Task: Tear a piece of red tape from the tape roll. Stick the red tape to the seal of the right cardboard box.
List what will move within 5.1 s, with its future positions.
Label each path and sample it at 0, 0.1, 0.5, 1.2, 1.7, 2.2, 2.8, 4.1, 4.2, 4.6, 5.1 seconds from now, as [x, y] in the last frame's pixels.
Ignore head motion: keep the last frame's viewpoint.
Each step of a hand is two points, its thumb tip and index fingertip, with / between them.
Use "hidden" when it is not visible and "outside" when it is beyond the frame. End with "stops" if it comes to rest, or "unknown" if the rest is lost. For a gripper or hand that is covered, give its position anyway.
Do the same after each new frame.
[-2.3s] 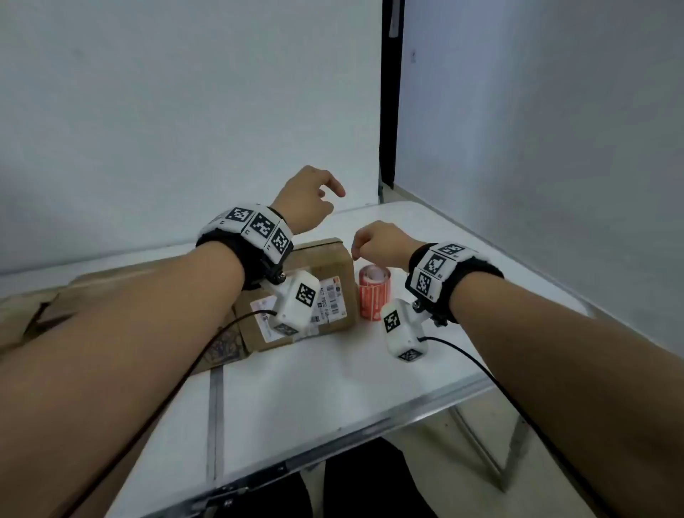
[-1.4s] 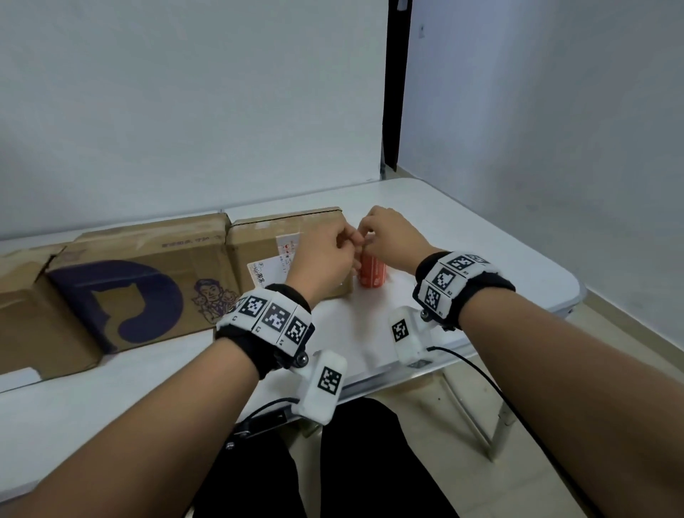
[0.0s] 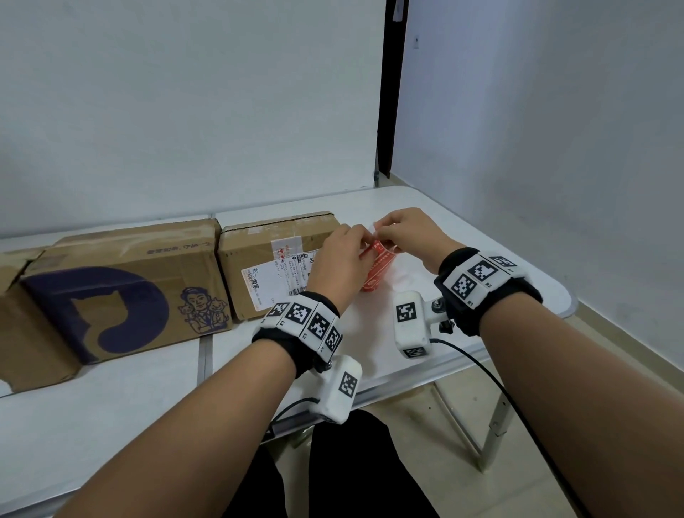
red tape roll: [377, 267] [378, 268] [379, 268] [376, 268] [374, 269] [364, 274] [366, 274] [350, 263] stops
red tape piece: hidden hidden hidden hidden hidden hidden [324, 208] [286, 186] [281, 190] [277, 202] [286, 209]
left hand: [374, 246]/[371, 239] [374, 246]/[372, 238] [374, 247]/[376, 240] [374, 243]/[376, 239] [376, 246]/[378, 245] [363, 246]/[361, 243] [311, 196]/[312, 192] [272, 231]/[267, 240] [275, 238]/[267, 248] [267, 250]/[277, 230] [273, 234]/[281, 234]
right hand: [377, 234]/[375, 236] [375, 231]/[375, 236] [382, 236]/[377, 236] [385, 234]/[379, 223] [386, 234]/[381, 224] [388, 219]/[378, 219] [365, 201]/[363, 201] [294, 178]/[291, 185] [290, 181]/[287, 188] [283, 193]/[283, 200] [292, 203]/[292, 212]

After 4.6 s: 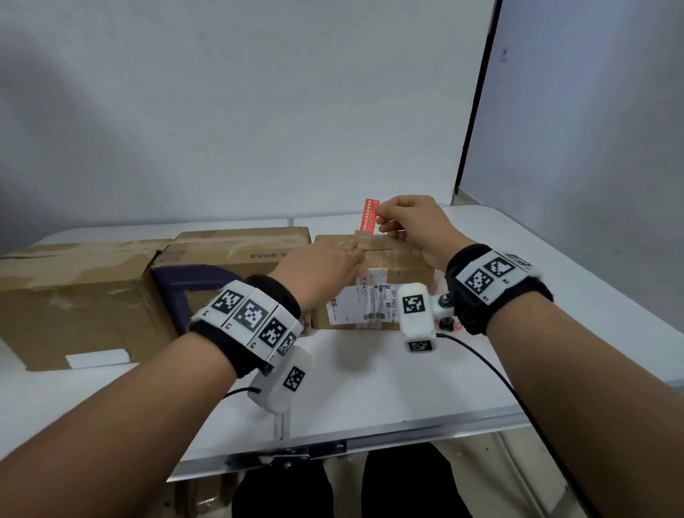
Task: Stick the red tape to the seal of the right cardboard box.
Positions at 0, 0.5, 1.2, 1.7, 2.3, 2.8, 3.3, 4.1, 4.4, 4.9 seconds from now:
red tape piece: [369, 217] [376, 225] [374, 229] [374, 240] [373, 240] [378, 251] [374, 249] stops
left hand: [356, 264]/[365, 245] [364, 249]/[368, 249] [375, 243]/[367, 244] [370, 253]/[374, 247] [369, 256]/[371, 248] [366, 256]/[370, 247] [360, 233]/[376, 230] [361, 247]/[374, 238] [362, 251]/[373, 242] [370, 278]/[363, 252]
right hand: [376, 209]/[375, 216] [382, 219]/[382, 228] [380, 223]/[378, 231] [381, 235]/[380, 235] [377, 240]/[379, 239] [373, 234]/[382, 234] [383, 228]/[387, 235] [381, 231]/[386, 236] [381, 231]/[385, 237] [372, 236]/[382, 235]

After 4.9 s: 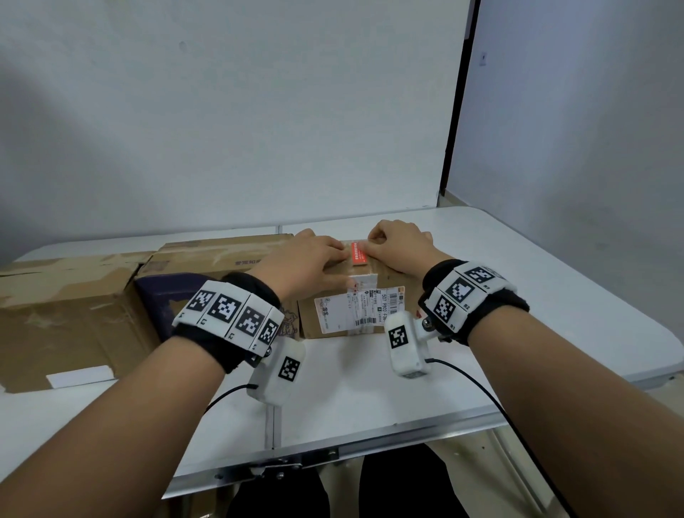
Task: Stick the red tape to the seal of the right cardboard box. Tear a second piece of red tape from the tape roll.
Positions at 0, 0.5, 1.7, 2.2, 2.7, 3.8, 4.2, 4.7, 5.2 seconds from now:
red tape roll: [425, 305] [425, 305] [425, 305] [425, 305] [425, 305] [474, 291] [463, 293] [454, 295] [444, 297]
left hand: [356, 282]/[349, 257] [357, 278]/[342, 270] [355, 276]/[361, 270] [382, 233]/[388, 231] [455, 284]/[454, 283] [467, 252]/[462, 245] [469, 253]/[465, 248] [459, 261]/[460, 261] [455, 273]/[451, 271]
right hand: [358, 240]/[368, 240] [360, 262]/[369, 244] [381, 260]/[365, 251] [451, 230]/[422, 220] [480, 261]/[462, 264] [465, 253]/[468, 250] [467, 256]/[471, 244] [472, 255]/[467, 248] [485, 249]/[462, 239]

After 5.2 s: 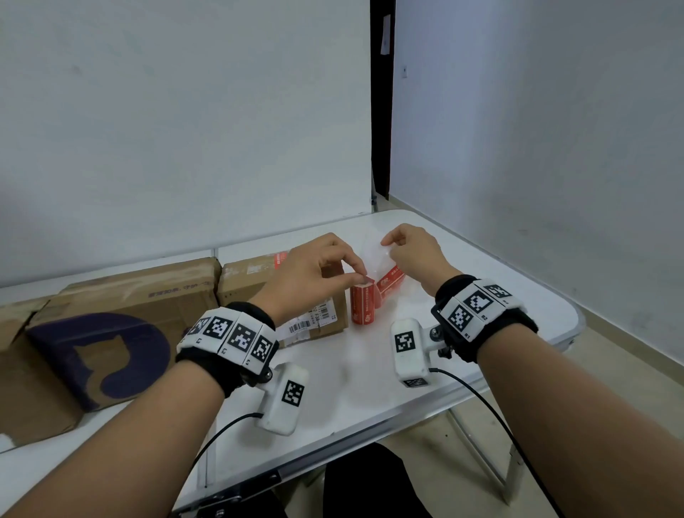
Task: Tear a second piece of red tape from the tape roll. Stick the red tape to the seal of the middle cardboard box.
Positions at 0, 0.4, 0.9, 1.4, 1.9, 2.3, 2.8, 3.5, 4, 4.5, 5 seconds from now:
red tape piece: hidden [337, 250] [282, 234] [228, 230] [155, 237] [139, 252] [140, 256] [133, 268] [134, 277] [134, 280] [139, 285]
left hand: [368, 277]/[366, 275] [329, 237]/[331, 236] [270, 217]/[272, 218] [165, 230]/[172, 209] [118, 288]/[140, 282] [123, 290]/[140, 291] [131, 287]/[126, 272] [128, 287]/[127, 284] [117, 292]/[128, 287] [117, 295]/[137, 287] [115, 297]/[132, 291]
right hand: [402, 249]/[382, 243] [371, 231]/[363, 228] [287, 225]/[288, 229] [238, 227]/[238, 233] [166, 237]/[164, 243] [145, 251]/[153, 259] [149, 251]/[150, 261] [149, 266]/[151, 272] [138, 281]/[152, 280] [148, 283]/[152, 283] [145, 278]/[161, 263]

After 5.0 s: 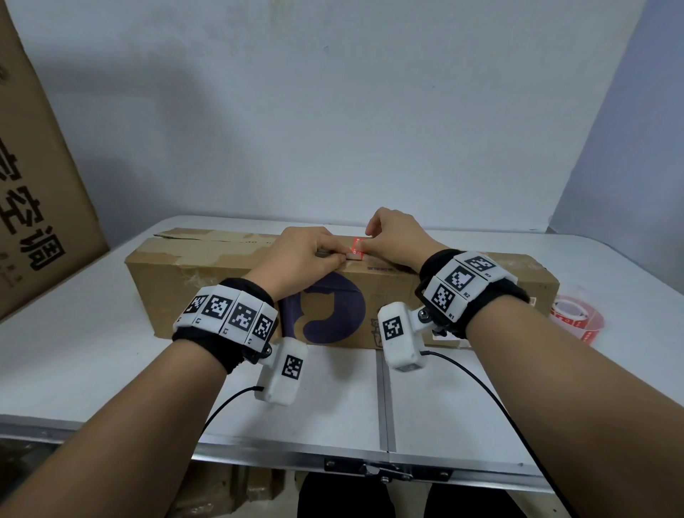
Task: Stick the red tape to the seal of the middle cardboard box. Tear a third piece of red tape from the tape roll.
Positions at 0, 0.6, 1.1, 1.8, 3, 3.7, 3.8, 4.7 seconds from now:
left hand: [343, 253]/[354, 252] [329, 238]/[354, 239] [346, 244]/[363, 234] [337, 250]/[360, 236] [345, 260]/[359, 252] [349, 266]/[355, 265] [346, 256]/[349, 259] [598, 306]/[589, 307]
right hand: [357, 243]/[369, 232] [380, 234]/[373, 234] [380, 234]/[372, 234] [375, 248]/[359, 249] [382, 260]/[356, 263] [384, 261]/[355, 265] [386, 262]/[355, 264] [625, 277]/[587, 276]

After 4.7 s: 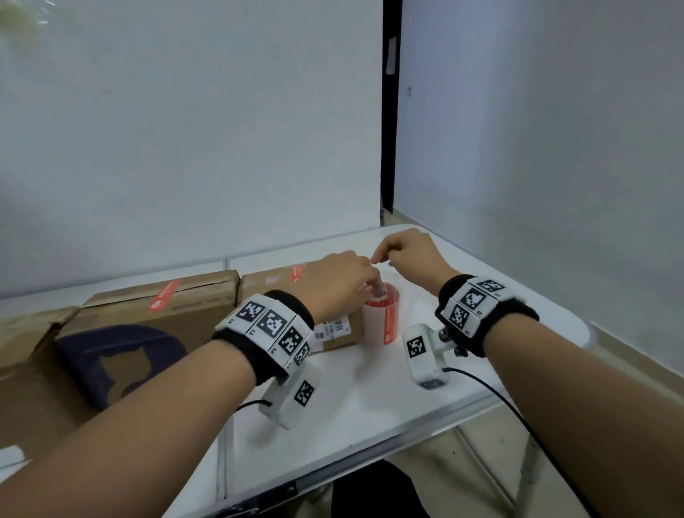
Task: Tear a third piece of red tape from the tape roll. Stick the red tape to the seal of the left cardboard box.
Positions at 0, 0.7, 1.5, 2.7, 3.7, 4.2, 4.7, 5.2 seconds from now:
red tape roll: [381, 314] [383, 306] [385, 306] [388, 308] [359, 317] stops
red tape piece: hidden hidden hidden hidden [325, 244] [228, 243] [135, 249] [4, 280]
left hand: [379, 288]/[379, 289] [381, 270]/[386, 271] [392, 268]/[388, 261] [391, 271]/[396, 274] [309, 223]/[316, 223] [210, 220]/[219, 221] [35, 266]/[55, 251] outside
right hand: [400, 257]/[375, 264] [387, 270]/[394, 281] [389, 260]/[391, 260] [401, 263]/[401, 254] [340, 232]/[338, 234] [233, 233]/[235, 237] [143, 242]/[149, 249] [24, 274]/[21, 279]

